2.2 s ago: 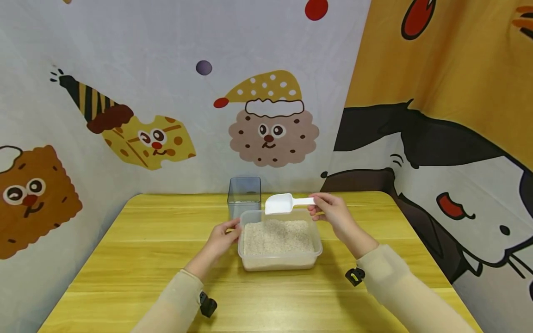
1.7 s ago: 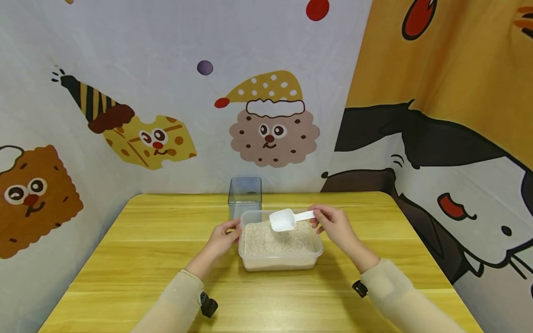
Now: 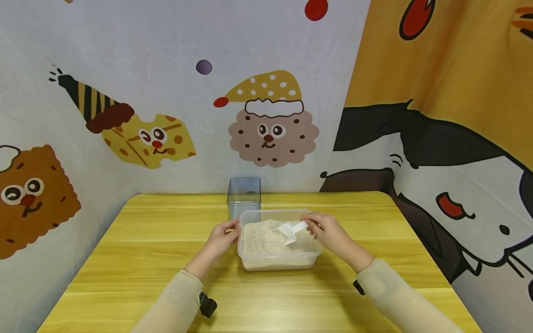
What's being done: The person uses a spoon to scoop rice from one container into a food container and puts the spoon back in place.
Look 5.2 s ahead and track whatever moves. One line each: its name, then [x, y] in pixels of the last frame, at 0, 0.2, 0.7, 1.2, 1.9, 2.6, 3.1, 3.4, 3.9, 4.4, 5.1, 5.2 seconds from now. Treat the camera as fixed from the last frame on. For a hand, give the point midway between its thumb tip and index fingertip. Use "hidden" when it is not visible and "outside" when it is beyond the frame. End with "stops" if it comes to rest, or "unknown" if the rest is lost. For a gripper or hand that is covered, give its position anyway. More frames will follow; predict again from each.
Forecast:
white plastic scoop: [291, 230] [291, 231] [285, 232] [285, 232] [281, 225] [282, 216] [276, 201] [272, 193] [266, 186] [263, 186] [258, 185] [258, 185]
right hand: [304, 223] [306, 221] [303, 221] [303, 221] [308, 216] [310, 211] [304, 199] [300, 191] [292, 183] [287, 181] [274, 178] [272, 179]

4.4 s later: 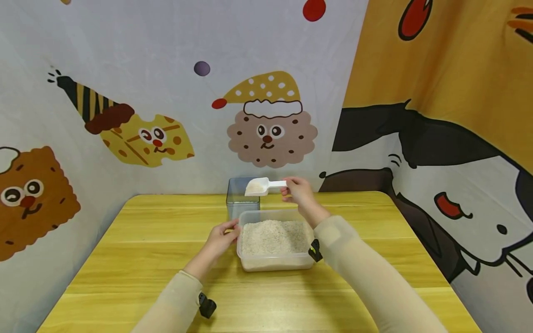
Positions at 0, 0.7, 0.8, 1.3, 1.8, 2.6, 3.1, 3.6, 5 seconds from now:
white plastic scoop: [262, 186] [257, 186] [257, 186] [254, 187] [260, 185] [273, 190] [290, 206] [296, 219] [305, 237]
right hand: [286, 181] [273, 179] [270, 179] [268, 183] [283, 180] [301, 186] [318, 202] [319, 212] [312, 226]

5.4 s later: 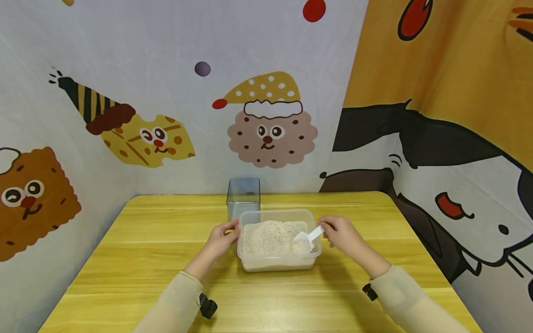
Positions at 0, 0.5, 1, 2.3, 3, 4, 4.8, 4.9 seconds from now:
white plastic scoop: [306, 240] [304, 241] [300, 243] [296, 229] [293, 210] [275, 185] [266, 185] [266, 185]
right hand: [321, 226] [321, 228] [320, 230] [324, 224] [321, 207] [303, 182] [290, 177] [290, 176]

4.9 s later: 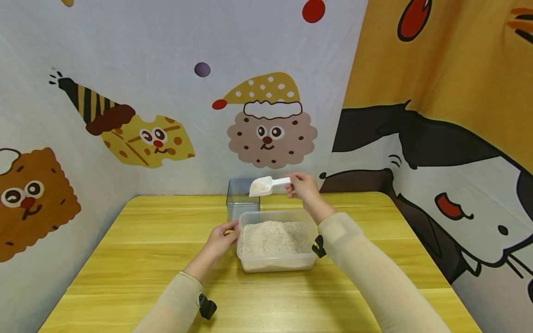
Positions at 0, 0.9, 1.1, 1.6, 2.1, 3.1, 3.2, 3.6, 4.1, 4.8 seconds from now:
white plastic scoop: [266, 185] [260, 185] [259, 186] [263, 185] [274, 190] [297, 222] [298, 223] [300, 225] [304, 233] [305, 237]
right hand: [290, 176] [273, 176] [271, 178] [285, 175] [303, 184] [316, 211] [315, 213] [311, 225] [312, 228] [319, 224]

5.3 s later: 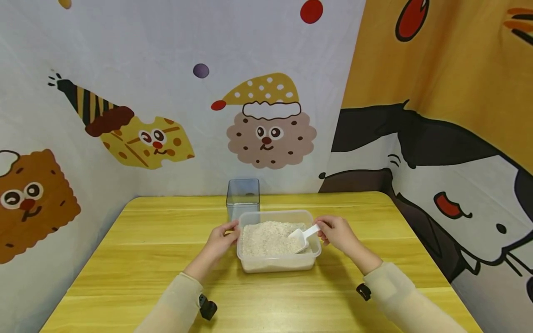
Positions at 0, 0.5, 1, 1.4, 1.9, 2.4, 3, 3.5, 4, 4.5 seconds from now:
white plastic scoop: [302, 238] [297, 235] [295, 229] [295, 227] [294, 222] [293, 214] [283, 195] [273, 186] [266, 182] [261, 182]
right hand: [318, 224] [320, 224] [322, 224] [322, 223] [323, 218] [321, 210] [311, 191] [301, 183] [292, 178] [283, 176]

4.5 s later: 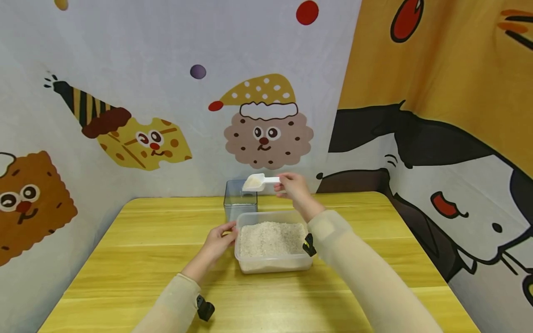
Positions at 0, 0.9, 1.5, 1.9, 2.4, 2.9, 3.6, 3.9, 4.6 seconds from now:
white plastic scoop: [258, 182] [253, 182] [254, 186] [262, 186] [267, 190] [280, 195] [289, 216] [293, 221] [300, 229]
right hand: [280, 176] [265, 179] [272, 179] [286, 181] [294, 185] [308, 192] [316, 210] [317, 214] [312, 226]

